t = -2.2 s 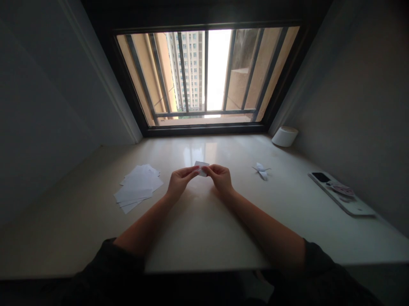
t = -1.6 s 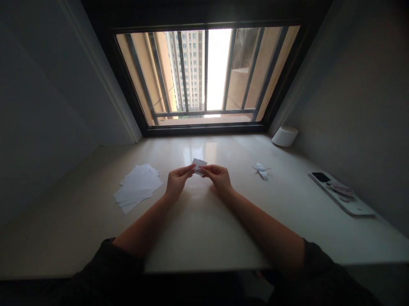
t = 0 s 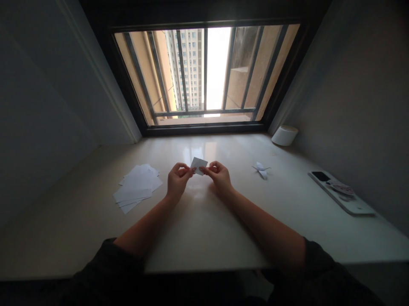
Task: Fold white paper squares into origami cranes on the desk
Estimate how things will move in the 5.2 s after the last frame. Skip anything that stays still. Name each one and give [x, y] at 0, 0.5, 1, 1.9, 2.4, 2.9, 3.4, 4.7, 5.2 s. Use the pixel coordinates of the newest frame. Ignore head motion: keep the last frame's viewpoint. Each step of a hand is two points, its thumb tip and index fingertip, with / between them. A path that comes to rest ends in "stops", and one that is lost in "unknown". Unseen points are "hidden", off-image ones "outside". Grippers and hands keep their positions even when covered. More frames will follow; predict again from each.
left hand: [195, 170]/[188, 170] [199, 173]/[196, 169] [198, 172]/[199, 173] [198, 171]/[199, 174] [197, 171]/[198, 174] [196, 172]/[197, 175] [197, 171]/[198, 172] [198, 172]/[201, 176] [200, 173]/[202, 177]
right hand: [203, 168]/[210, 169] [203, 169]/[210, 170] [203, 169]/[209, 170] [205, 167]/[212, 168] [201, 171]/[203, 170] [200, 171]/[203, 171] stops

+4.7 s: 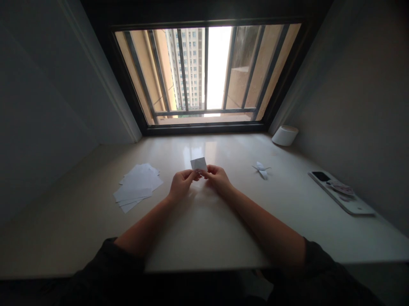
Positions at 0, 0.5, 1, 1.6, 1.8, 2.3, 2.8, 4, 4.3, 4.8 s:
left hand: [199, 171]/[201, 175] [200, 172]/[202, 177] [199, 172]/[202, 176] [196, 171]/[197, 166] [194, 171]/[191, 159] [196, 171]/[195, 164] [195, 170]/[194, 164] [196, 169]/[193, 163] [196, 169]/[194, 162] [197, 170]/[190, 165]
right hand: [201, 171]/[202, 173] [203, 168]/[202, 172] [207, 164]/[202, 170] [202, 170]/[201, 160] [202, 170]/[201, 168] stops

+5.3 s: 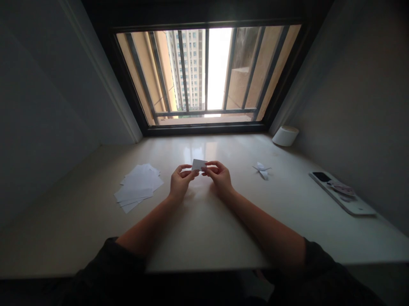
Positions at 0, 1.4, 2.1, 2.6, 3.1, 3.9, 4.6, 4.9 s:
folded white paper square: [199, 165] [198, 166] [199, 167] [201, 168] [200, 175] [195, 172] stops
left hand: [198, 171]/[192, 167] [200, 173]/[197, 167] [202, 173]/[199, 169] [204, 176]/[200, 169] [200, 172]/[201, 173] [195, 169]/[195, 168] [190, 166]/[192, 170] [192, 166]/[194, 166]
right hand: [204, 168]/[206, 166] [203, 172]/[207, 166] [208, 167]/[212, 162] [206, 167]/[208, 161] [203, 171]/[200, 165] [200, 173]/[201, 178] [197, 181]/[196, 168] [199, 176]/[199, 170]

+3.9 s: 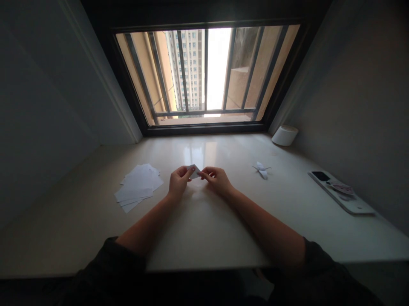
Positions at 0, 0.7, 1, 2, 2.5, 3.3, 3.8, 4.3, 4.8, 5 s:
left hand: [195, 168]/[195, 168] [189, 166]/[192, 170] [192, 166]/[194, 166] [196, 170]/[194, 168] [194, 169]/[192, 169] [194, 169]/[192, 170] [194, 169]/[191, 169] [197, 170]/[186, 167] [198, 170]/[191, 163] [199, 171]/[197, 169]
right hand: [200, 173]/[201, 178] [197, 181]/[196, 168] [199, 176]/[198, 170] [203, 169]/[202, 165] [202, 171]/[202, 167] [202, 170]/[202, 167] [201, 170]/[202, 167] [202, 170]/[202, 167] [202, 170]/[203, 168] [203, 170]/[204, 163]

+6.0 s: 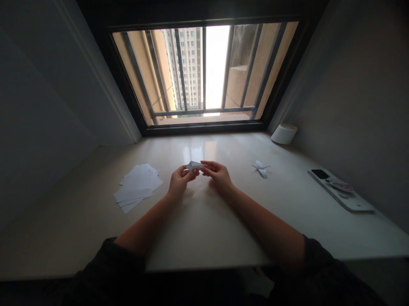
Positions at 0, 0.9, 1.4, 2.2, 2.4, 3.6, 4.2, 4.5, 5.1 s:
left hand: [197, 170]/[195, 167] [198, 171]/[198, 172] [198, 170]/[198, 172] [198, 171]/[197, 174] [197, 170]/[197, 170] [191, 166]/[193, 163] [188, 165]/[190, 163] [193, 167]/[191, 159] [195, 168]/[192, 161]
right hand: [202, 169]/[201, 163] [202, 170]/[202, 171] [204, 168]/[203, 172] [201, 170]/[198, 168] [202, 169]/[200, 166] [201, 170]/[200, 166] [200, 174]/[197, 173] [200, 172]/[198, 171] [203, 168]/[202, 169]

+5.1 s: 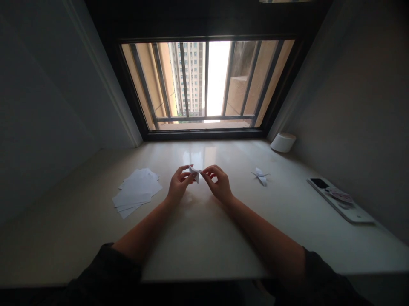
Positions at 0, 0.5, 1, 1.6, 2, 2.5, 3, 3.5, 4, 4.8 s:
left hand: [196, 174]/[193, 167] [202, 181]/[202, 175] [199, 178]/[199, 173] [197, 176]/[197, 169] [200, 178]/[197, 168] [198, 179]/[195, 169] [199, 180]/[195, 171] [197, 178]/[196, 171] stops

